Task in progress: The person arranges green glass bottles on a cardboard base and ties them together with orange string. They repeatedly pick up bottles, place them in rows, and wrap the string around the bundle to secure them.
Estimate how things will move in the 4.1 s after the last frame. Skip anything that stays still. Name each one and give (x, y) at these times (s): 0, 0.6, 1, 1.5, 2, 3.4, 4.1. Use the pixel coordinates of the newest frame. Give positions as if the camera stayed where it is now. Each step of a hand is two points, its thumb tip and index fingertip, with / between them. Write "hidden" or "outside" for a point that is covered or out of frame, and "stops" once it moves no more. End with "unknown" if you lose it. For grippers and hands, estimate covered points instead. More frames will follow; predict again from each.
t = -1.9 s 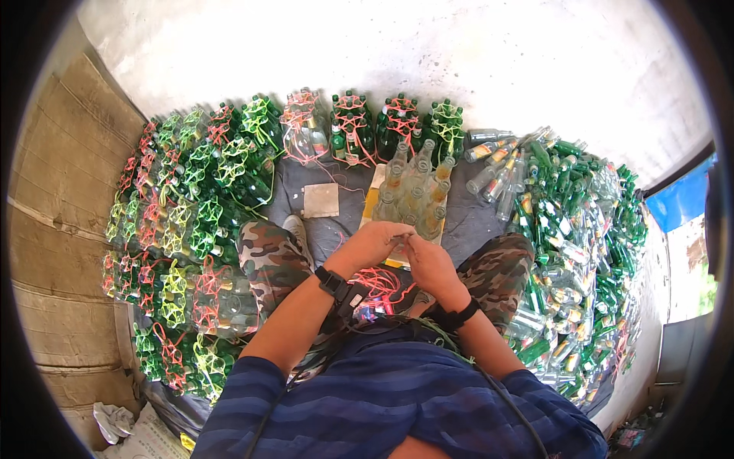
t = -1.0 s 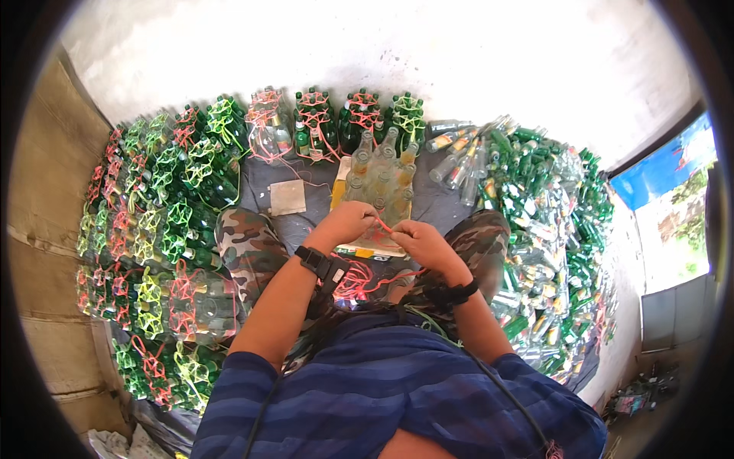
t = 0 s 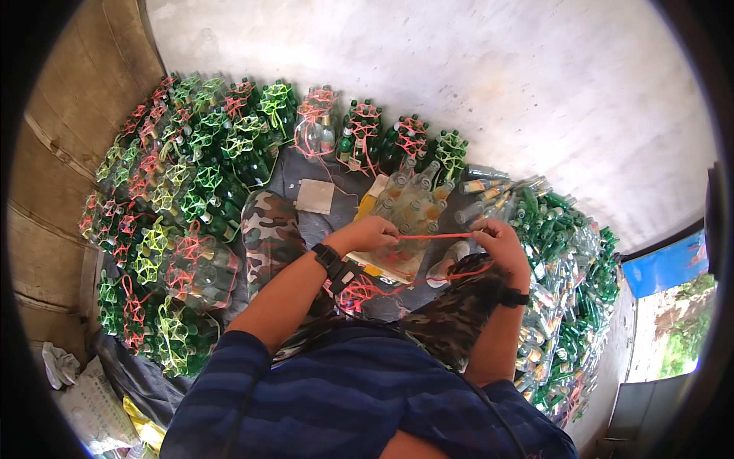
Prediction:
orange string: (436, 236) (424, 207) (414, 200) (411, 191) (414, 170) (417, 168) (432, 177)
left hand: (395, 243)/(394, 241) (398, 233)/(394, 238) (383, 221)/(382, 228) (370, 206)/(367, 213) (375, 191)/(369, 195) (388, 177)/(379, 183) (390, 182)/(385, 190)
right hand: (474, 235)/(473, 234) (459, 193)/(463, 199) (449, 186)/(448, 197) (450, 182)/(451, 190) (445, 164)/(442, 167) (440, 170)/(433, 168) (446, 195)/(443, 200)

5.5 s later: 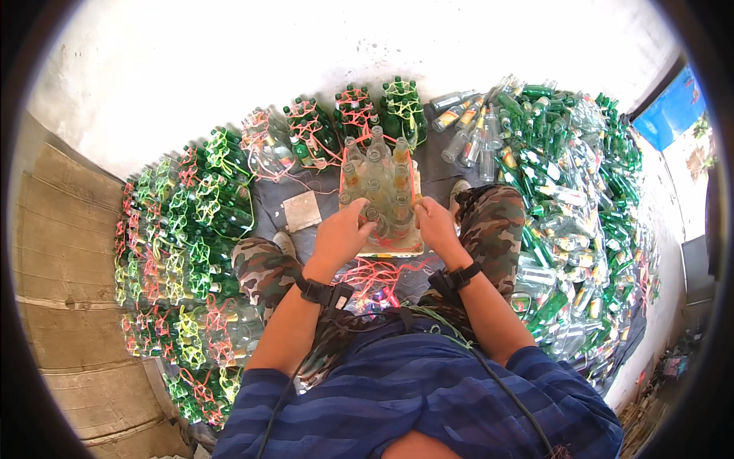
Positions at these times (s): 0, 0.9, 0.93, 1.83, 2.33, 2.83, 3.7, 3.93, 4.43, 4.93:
orange string: (413, 189) (406, 196) (406, 195) (408, 206) (407, 206) (403, 211) (360, 206) (359, 204) (357, 201) (372, 210)
left hand: (373, 225)/(365, 206) (376, 226)/(372, 209) (376, 226)/(373, 209) (376, 228)/(371, 208) (378, 227)/(372, 208) (379, 224)/(374, 208) stops
right hand: (417, 206)/(415, 210) (406, 224)/(403, 221) (406, 224)/(404, 220) (402, 230)/(404, 227) (395, 234)/(402, 233) (390, 238)/(396, 234) (376, 229)/(382, 227) (375, 225)/(381, 224) (373, 216)/(375, 216) (375, 205)/(381, 201)

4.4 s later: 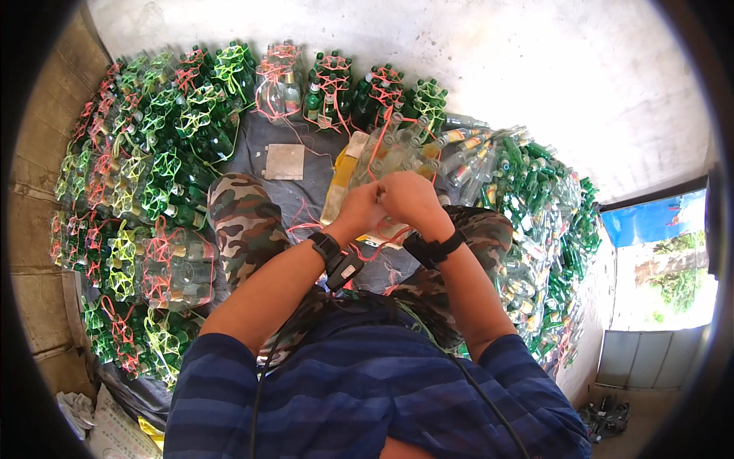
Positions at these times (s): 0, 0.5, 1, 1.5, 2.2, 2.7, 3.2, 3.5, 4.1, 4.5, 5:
orange string: (373, 174) (384, 189) (392, 195) (403, 195) (401, 208) (399, 210) (397, 210) (405, 215) (401, 208) (397, 207) (386, 198)
left hand: (389, 205)/(390, 192) (393, 205)/(389, 190) (395, 206)/(389, 195) (394, 200)/(401, 190) (396, 208)/(401, 200) (392, 208)/(398, 205) (392, 208)/(389, 207) (392, 216)/(391, 212) (389, 207)/(387, 203) (401, 202)/(388, 197) (388, 189)/(385, 190)
right hand: (386, 196)/(386, 197) (392, 186)/(397, 184) (402, 182)/(408, 182) (405, 199)/(410, 201) (408, 210)/(402, 206) (405, 214)/(397, 213) (396, 215)/(392, 218) (396, 216)/(390, 217) (394, 214)/(390, 213) (382, 226)/(378, 219) (379, 218)/(375, 217)

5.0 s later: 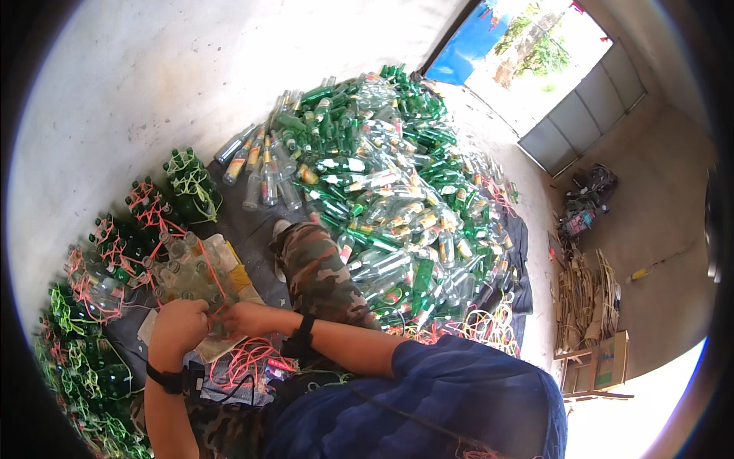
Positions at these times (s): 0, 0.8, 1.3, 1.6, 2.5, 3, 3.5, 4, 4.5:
left hand: (201, 318)/(203, 317) (193, 321)/(196, 316) (188, 323)/(187, 318) (184, 319)/(182, 314) (188, 308)/(187, 306) (187, 303)/(182, 296) (180, 295)/(181, 284) (179, 290)/(182, 281) (184, 285)/(187, 282)

